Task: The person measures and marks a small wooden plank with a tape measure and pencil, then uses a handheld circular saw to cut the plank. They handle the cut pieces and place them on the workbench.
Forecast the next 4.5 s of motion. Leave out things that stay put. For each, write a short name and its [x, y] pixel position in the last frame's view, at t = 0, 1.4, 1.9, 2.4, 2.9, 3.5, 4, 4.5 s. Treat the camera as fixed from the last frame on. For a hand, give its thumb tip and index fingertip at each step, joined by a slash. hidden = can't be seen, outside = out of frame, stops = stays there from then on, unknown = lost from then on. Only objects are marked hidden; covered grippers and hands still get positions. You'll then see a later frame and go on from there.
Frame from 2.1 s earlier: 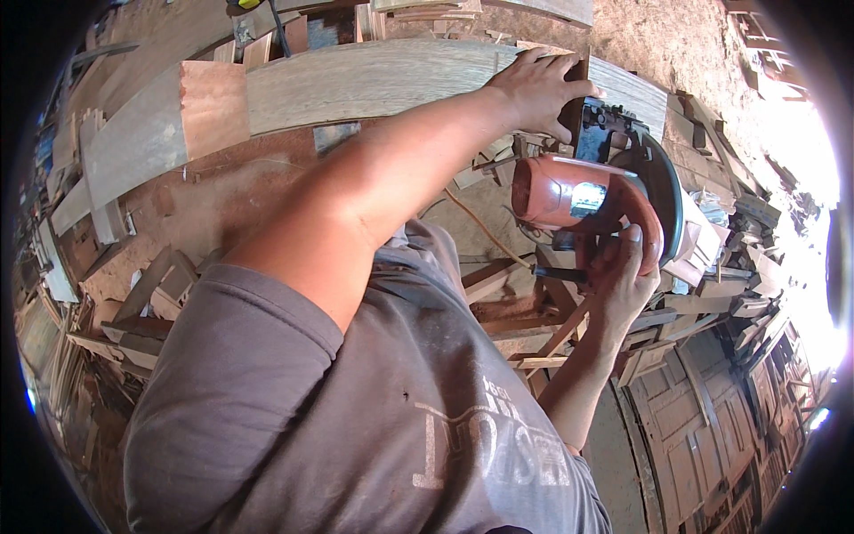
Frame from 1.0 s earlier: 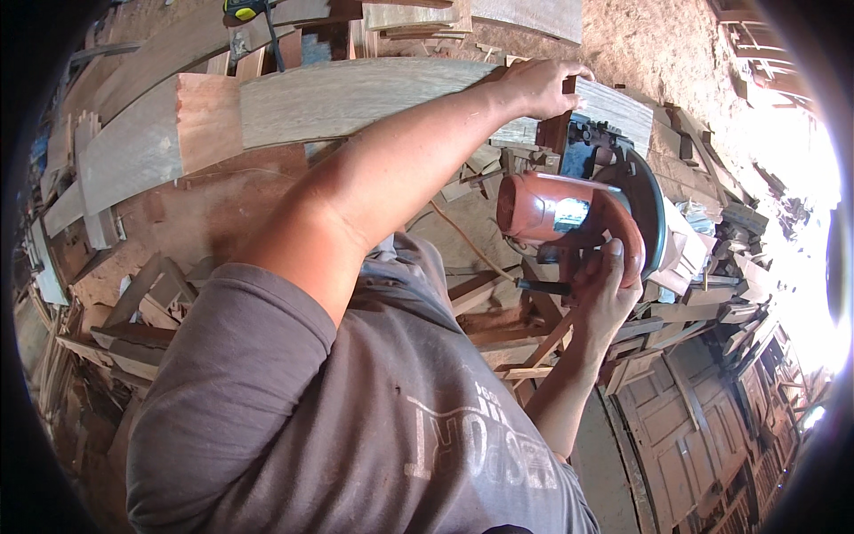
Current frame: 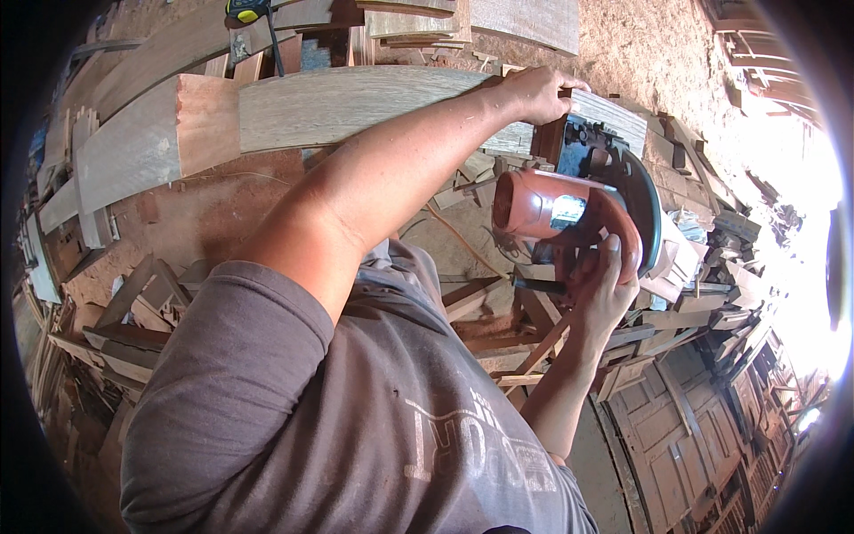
red handheld circular saw: [583, 210] [588, 186] [590, 178] [592, 169] [594, 162] [595, 152] [598, 136] [600, 120]
left hand: [577, 110]/[587, 92] [575, 91]/[585, 90] [576, 80]/[582, 90] [577, 74]/[581, 88] [582, 60]/[576, 81] [575, 56]/[567, 82] [579, 59]/[564, 84] [577, 51]/[567, 87]
right hand: [614, 235]/[601, 232] [619, 211]/[602, 218] [621, 203]/[605, 208] [626, 193]/[607, 205] [628, 188]/[609, 199] [631, 177]/[614, 185] [634, 160]/[617, 169] [638, 140]/[617, 149]

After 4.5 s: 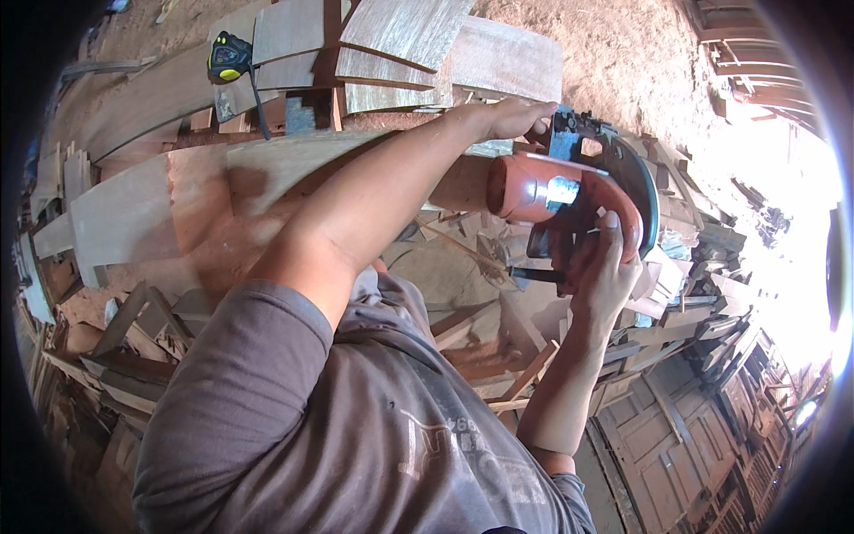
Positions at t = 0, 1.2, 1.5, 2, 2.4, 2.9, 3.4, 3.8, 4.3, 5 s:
red handheld circular saw: [576, 194] [552, 329] [479, 295] [453, 270] [446, 278] [455, 258] stops
small stack of grey wood blocks: hidden [557, 186] [548, 173] [528, 167] [534, 164] [522, 163] [544, 162] [511, 225] [436, 269] [411, 277]
left hand: [560, 105]/[549, 136] [539, 205]/[557, 142] [496, 227]/[544, 184] [478, 203]/[534, 177] [473, 206]/[539, 182] [476, 203]/[535, 181] [503, 214]/[550, 169] [509, 257]/[507, 236] [410, 314]/[418, 268] [359, 343]/[366, 281]
right hand: [612, 213]/[592, 218] [560, 352]/[566, 332] [485, 294]/[483, 291] [449, 261]/[450, 265] [441, 252]/[439, 257] [502, 207]/[500, 196] [568, 188]/[557, 173] [531, 275]/[528, 245] [454, 312]/[491, 289] [404, 319]/[399, 284]

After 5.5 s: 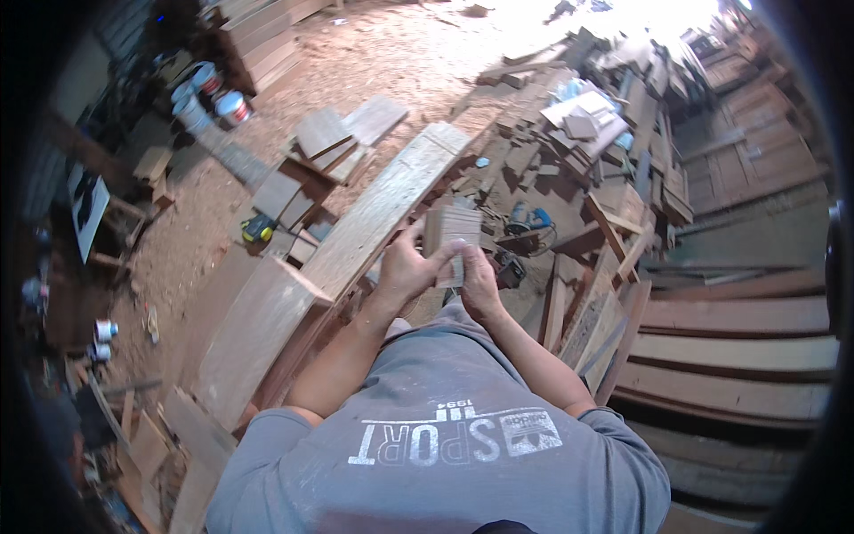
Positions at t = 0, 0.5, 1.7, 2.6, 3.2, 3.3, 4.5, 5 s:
small stack of grey wood blocks: [454, 240] [458, 236] [448, 162] [471, 125] stops
thin pinkish wood square: hidden hidden hidden [448, 203] [445, 211] [449, 209] [443, 230] [455, 243]
left hand: [460, 245]/[435, 232] [446, 223]/[438, 230] [405, 196]/[371, 184] [397, 209]/[351, 198] unknown
right hand: [469, 247]/[451, 243] [470, 258]/[459, 251] [449, 179]/[449, 184] [454, 200]/[462, 205] [446, 239]/[440, 224] [449, 236]/[443, 223] [444, 237]/[445, 242] [460, 256]/[456, 260]

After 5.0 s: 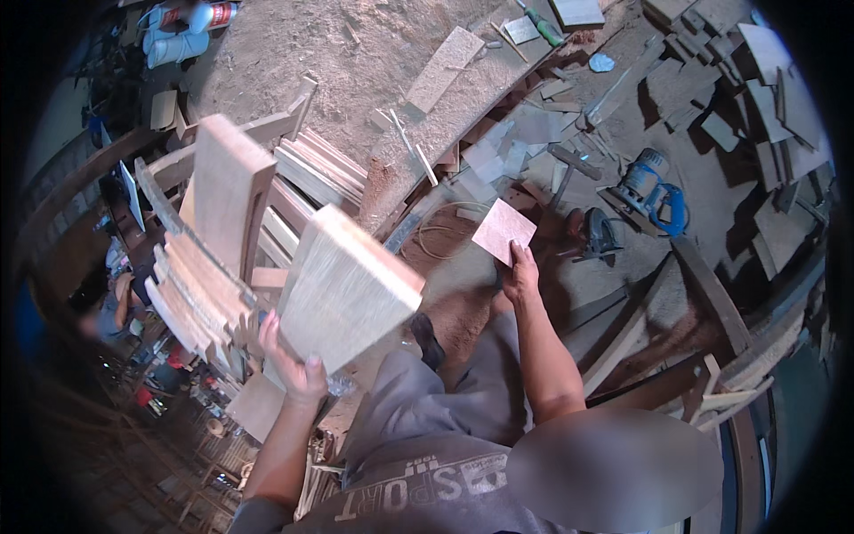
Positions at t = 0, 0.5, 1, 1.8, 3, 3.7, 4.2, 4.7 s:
thin pinkish wood square: [504, 232] [553, 273] [329, 309] [194, 312] [247, 243] [234, 252] [233, 292] [310, 334]
thin grey-brown wood square: hidden hidden [200, 335] [200, 335] [214, 286] [206, 328] [208, 341] [195, 392]
rectangular brown wood panel: hidden hidden [223, 348] [223, 348] [251, 275] [227, 276] [230, 310] [300, 357]
left hand: [317, 358]/[273, 320] [330, 326]/[288, 299] [319, 371]/[314, 353] [223, 420]/[219, 406] [239, 305]/[206, 275] [227, 336]/[204, 315] [227, 348]/[211, 329] [218, 392]/[198, 376]
right hand: [515, 241]/[513, 236] [567, 306]/[569, 273] [355, 339]/[357, 295] [208, 323]/[199, 300] [258, 264]/[267, 250] [254, 269]/[257, 265] [262, 305]/[268, 308] [338, 358]/[349, 355]

